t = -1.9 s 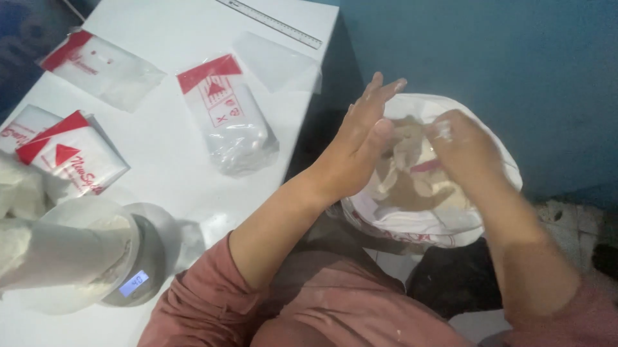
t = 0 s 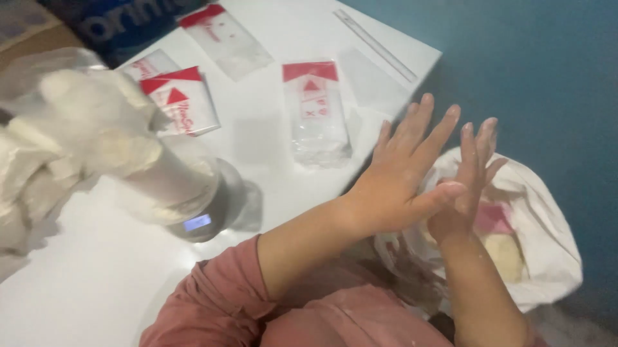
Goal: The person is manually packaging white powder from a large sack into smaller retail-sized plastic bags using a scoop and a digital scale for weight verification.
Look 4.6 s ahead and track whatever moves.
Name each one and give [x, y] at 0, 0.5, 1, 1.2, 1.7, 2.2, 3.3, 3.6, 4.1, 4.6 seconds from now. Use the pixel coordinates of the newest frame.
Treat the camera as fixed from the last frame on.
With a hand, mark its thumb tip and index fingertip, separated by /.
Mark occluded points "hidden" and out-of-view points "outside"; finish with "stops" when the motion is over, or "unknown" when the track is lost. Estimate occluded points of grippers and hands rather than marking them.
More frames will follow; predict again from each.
clear plastic bag of white powder: [150, 169] [157, 148] [166, 124] [193, 95] [279, 156] [277, 162] [289, 173] [292, 178] stops
left hand: [462, 187]/[454, 113] [149, 114]/[125, 38] [22, 55]/[28, 74] [53, 32]/[71, 42] [190, 121]/[190, 140] [219, 123]/[228, 124] [287, 148]/[294, 136] [288, 153]/[296, 137] [289, 163]/[295, 136] [290, 165]/[297, 147]
right hand: [448, 172]/[467, 127] [204, 96]/[154, 49] unknown

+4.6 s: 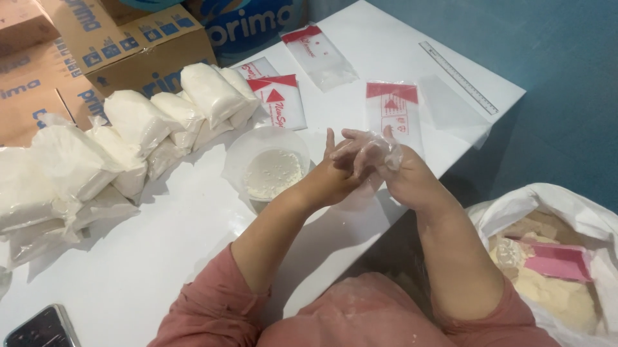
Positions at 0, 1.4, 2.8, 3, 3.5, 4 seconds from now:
clear plastic bag of white powder: [361, 191] [374, 172] [367, 183] [364, 191] [373, 182] [366, 195]
left hand: [377, 174]/[383, 160] [389, 177]/[374, 138] [369, 148]/[373, 147] [374, 156]/[380, 129] [384, 191]/[380, 165] [383, 177]/[389, 171]
right hand: [371, 155]/[349, 169] [380, 115]/[363, 126] [370, 164]/[378, 144] [356, 167]/[360, 150] [360, 167]/[382, 136] [428, 124]/[406, 156]

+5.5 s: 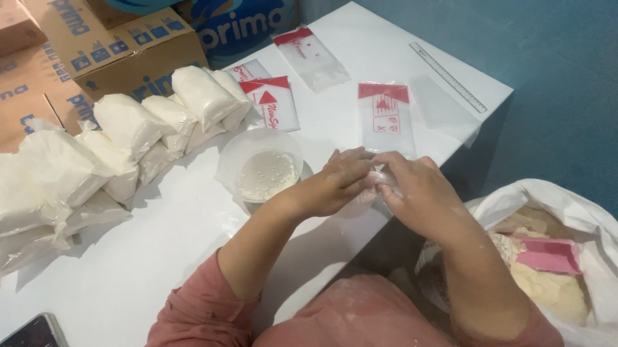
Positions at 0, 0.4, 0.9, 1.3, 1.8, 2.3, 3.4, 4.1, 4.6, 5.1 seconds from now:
left hand: [380, 180]/[384, 178] [379, 186]/[378, 188] [368, 165]/[374, 175] [371, 158]/[374, 157] [371, 179]/[369, 177] [374, 177]/[368, 164] [363, 163]/[366, 159] [366, 167]/[366, 163] [365, 173]/[367, 165] [369, 172]/[370, 168]
right hand: [383, 185]/[375, 163] [388, 190]/[387, 184] [381, 165]/[380, 176] [382, 185]/[380, 186] [370, 171]/[372, 182] [369, 168]/[370, 157] [366, 179]/[367, 177] [364, 185]/[363, 186] [373, 182]/[368, 183] [370, 183]/[367, 186]

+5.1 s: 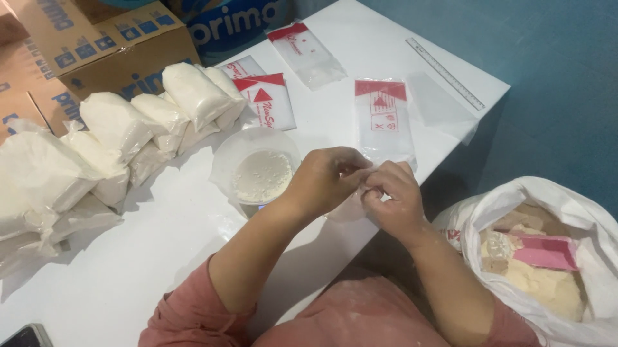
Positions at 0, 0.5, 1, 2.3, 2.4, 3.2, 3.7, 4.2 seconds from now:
clear plastic bag of white powder: [350, 205] [355, 206] [367, 200] [359, 206] [356, 207] [346, 202] [345, 207] [341, 211]
left hand: [366, 175]/[367, 171] [367, 176]/[371, 172] [364, 184]/[368, 180] [365, 180]/[362, 122] [362, 179]/[361, 126] [356, 175]/[355, 140] [361, 176]/[331, 124] [355, 180]/[347, 134]
right hand: [367, 185]/[364, 188] [371, 185]/[370, 184] [366, 183]/[366, 178] [367, 181]/[364, 176] [368, 180]/[364, 176] [370, 176]/[368, 173] [369, 180]/[369, 177] [361, 183]/[363, 188]

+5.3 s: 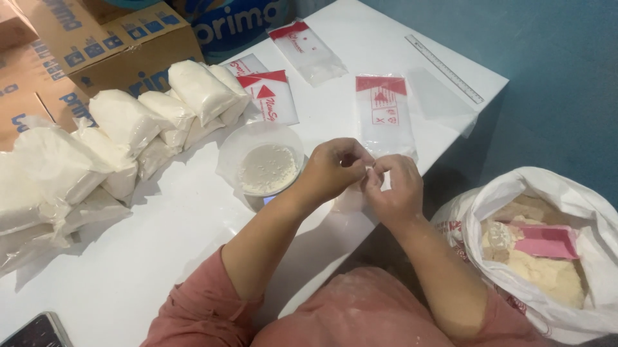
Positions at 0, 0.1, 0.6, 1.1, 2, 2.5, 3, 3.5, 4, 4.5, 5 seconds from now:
clear plastic bag of white powder: [351, 198] [353, 196] [371, 195] [371, 178] [368, 169] [366, 164] [368, 163] [350, 137] [187, 81] [74, 100] [99, 125]
left hand: [364, 169]/[371, 166] [367, 171]/[371, 166] [381, 166]/[374, 170] [376, 164]/[373, 170] [386, 183]/[367, 147] [380, 187]/[358, 159] [358, 157]/[353, 155] [329, 108]/[330, 99] [184, 105]/[128, 67] [91, 114]/[77, 110] [108, 125]/[79, 96]
right hand: [377, 168]/[376, 173] [378, 165]/[379, 170] [386, 160]/[392, 163] [385, 150]/[390, 152] [383, 127]/[387, 154] [361, 157]/[370, 143] [358, 167]/[382, 149] [312, 181]/[334, 137] [185, 116]/[188, 95] [88, 111]/[97, 100] [84, 102]/[90, 92]

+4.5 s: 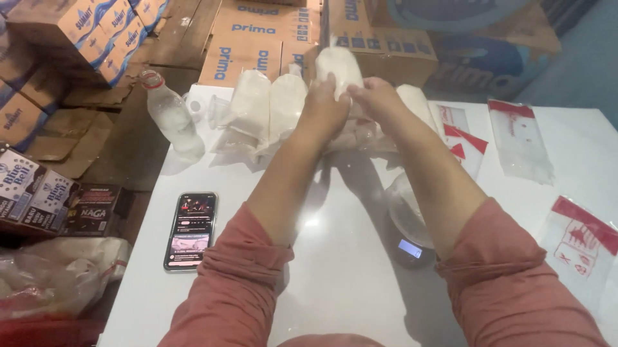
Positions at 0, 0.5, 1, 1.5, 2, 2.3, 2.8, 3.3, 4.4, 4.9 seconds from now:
clear plastic bag of white powder: [339, 75] [333, 99] stops
left hand: [349, 94]/[337, 83] [362, 111]/[357, 79] [478, 184]/[463, 132] [481, 203]/[461, 158] [534, 252]/[529, 197] [560, 291]/[593, 268] [561, 289]/[555, 290] [559, 287]/[558, 288] [547, 289]/[564, 269] [545, 278]/[559, 259]
right hand: [350, 91]/[355, 85] [367, 89]/[367, 82] [466, 193]/[467, 164] [454, 233]/[470, 199] [507, 271]/[528, 238] [571, 307]/[569, 298] [564, 305]/[556, 306] [555, 294]/[549, 298] [550, 290]/[548, 295] [549, 292]/[543, 297]

